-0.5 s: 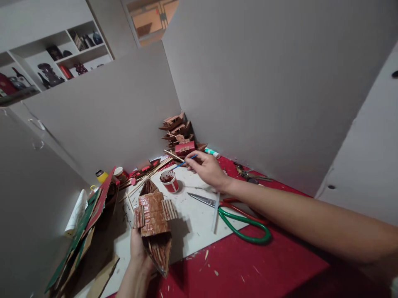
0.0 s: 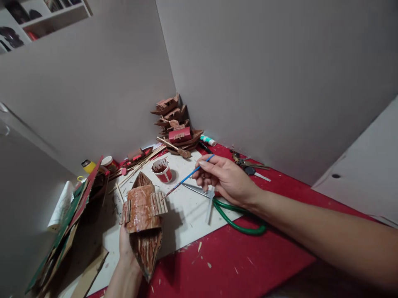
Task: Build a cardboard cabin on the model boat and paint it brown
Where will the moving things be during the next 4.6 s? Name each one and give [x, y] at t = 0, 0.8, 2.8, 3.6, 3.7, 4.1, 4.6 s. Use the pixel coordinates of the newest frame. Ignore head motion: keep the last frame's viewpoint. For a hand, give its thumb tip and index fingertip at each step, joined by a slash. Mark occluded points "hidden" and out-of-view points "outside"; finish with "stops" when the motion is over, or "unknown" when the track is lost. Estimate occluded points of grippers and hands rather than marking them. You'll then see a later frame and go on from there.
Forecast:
blue paintbrush: [188, 175] [192, 186] [202, 175] [203, 177] [204, 172] [202, 180] [167, 157]
right hand: [198, 163]/[199, 166] [197, 173]/[198, 178] [206, 169]/[205, 175] [207, 170]/[207, 175] [210, 162]/[209, 169] [207, 168]/[207, 175] [164, 153]/[167, 157]

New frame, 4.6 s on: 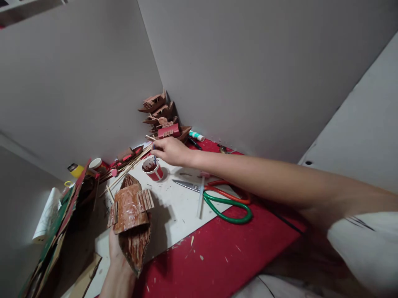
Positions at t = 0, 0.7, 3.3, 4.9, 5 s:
blue paintbrush: [155, 156] [159, 151] [189, 176] [186, 158] [176, 156]
right hand: [151, 152]/[155, 156] [159, 145]/[160, 149] [194, 171]/[192, 177] [188, 154]/[186, 157] [177, 151]/[176, 153]

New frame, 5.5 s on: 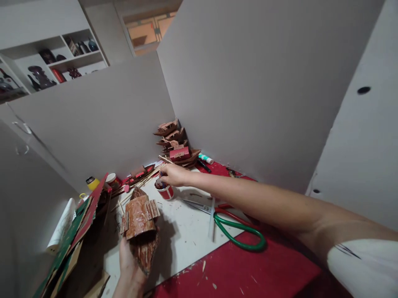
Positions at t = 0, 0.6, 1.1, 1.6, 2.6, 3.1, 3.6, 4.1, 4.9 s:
brown cardboard model boat: [141, 225] [143, 226] [148, 232] [148, 233] [150, 234] [151, 234] [152, 234] [146, 231] [146, 231]
blue paintbrush: [162, 180] [179, 168] [194, 187] [197, 190] [200, 184] [200, 190] [197, 191] [202, 197] [201, 200]
left hand: [136, 226]/[140, 213] [142, 227]/[146, 215] [145, 230]/[150, 217] [142, 225]/[151, 218] [146, 230]/[150, 219] unknown
right hand: [162, 178]/[162, 181] [183, 160]/[184, 163] [200, 178]/[201, 180] [201, 182]/[203, 185] [204, 178]/[206, 181] [204, 184]/[204, 187] [202, 188]/[200, 190] [209, 193]/[204, 194] [206, 197]/[202, 200]

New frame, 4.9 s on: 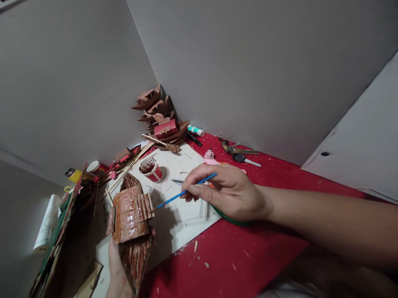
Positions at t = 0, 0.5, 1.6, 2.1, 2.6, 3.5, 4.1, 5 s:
brown cardboard model boat: [131, 224] [131, 224] [131, 224] [128, 224] [128, 226] [128, 225] [126, 226] [117, 225]
blue paintbrush: [183, 193] [184, 199] [187, 187] [182, 181] [177, 190] [177, 189] [170, 200] [175, 168]
left hand: [127, 222]/[134, 208] [127, 222]/[133, 206] [127, 223]/[134, 206] [124, 224]/[138, 206] [128, 225]/[140, 206] [127, 228]/[141, 206] [128, 225]/[137, 206] [118, 226]/[132, 202]
right hand: [190, 189]/[185, 192] [191, 194]/[187, 196] [194, 184]/[189, 187] [192, 177]/[189, 179] [186, 186]/[183, 187] [185, 186]/[181, 188] [178, 190]/[177, 192] [184, 157]/[185, 160]

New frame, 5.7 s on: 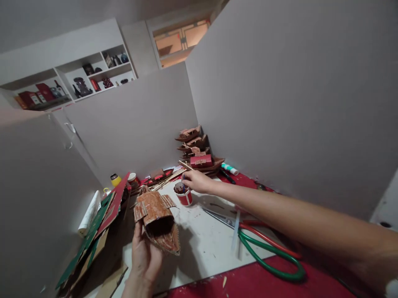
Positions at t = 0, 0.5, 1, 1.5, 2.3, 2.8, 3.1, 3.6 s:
brown cardboard model boat: [155, 219] [158, 216] [156, 215] [153, 211] [155, 211] [162, 202] [164, 195] [166, 201]
blue paintbrush: [184, 185] [187, 182] [208, 174] [207, 241] [213, 244] [204, 225] [216, 210] [216, 215]
left hand: [144, 219]/[149, 210] [148, 218]/[150, 209] [145, 214]/[148, 207] [140, 214]/[140, 205] [138, 213]/[141, 207] [144, 208]/[145, 205] [150, 203]/[148, 200] [152, 209]/[152, 206]
right hand: [184, 181]/[185, 184] [186, 177]/[185, 181] [209, 172]/[208, 172] [226, 257]/[212, 249] [230, 256]/[214, 244] [224, 244]/[207, 231] [234, 229]/[224, 216] [233, 229]/[222, 220]

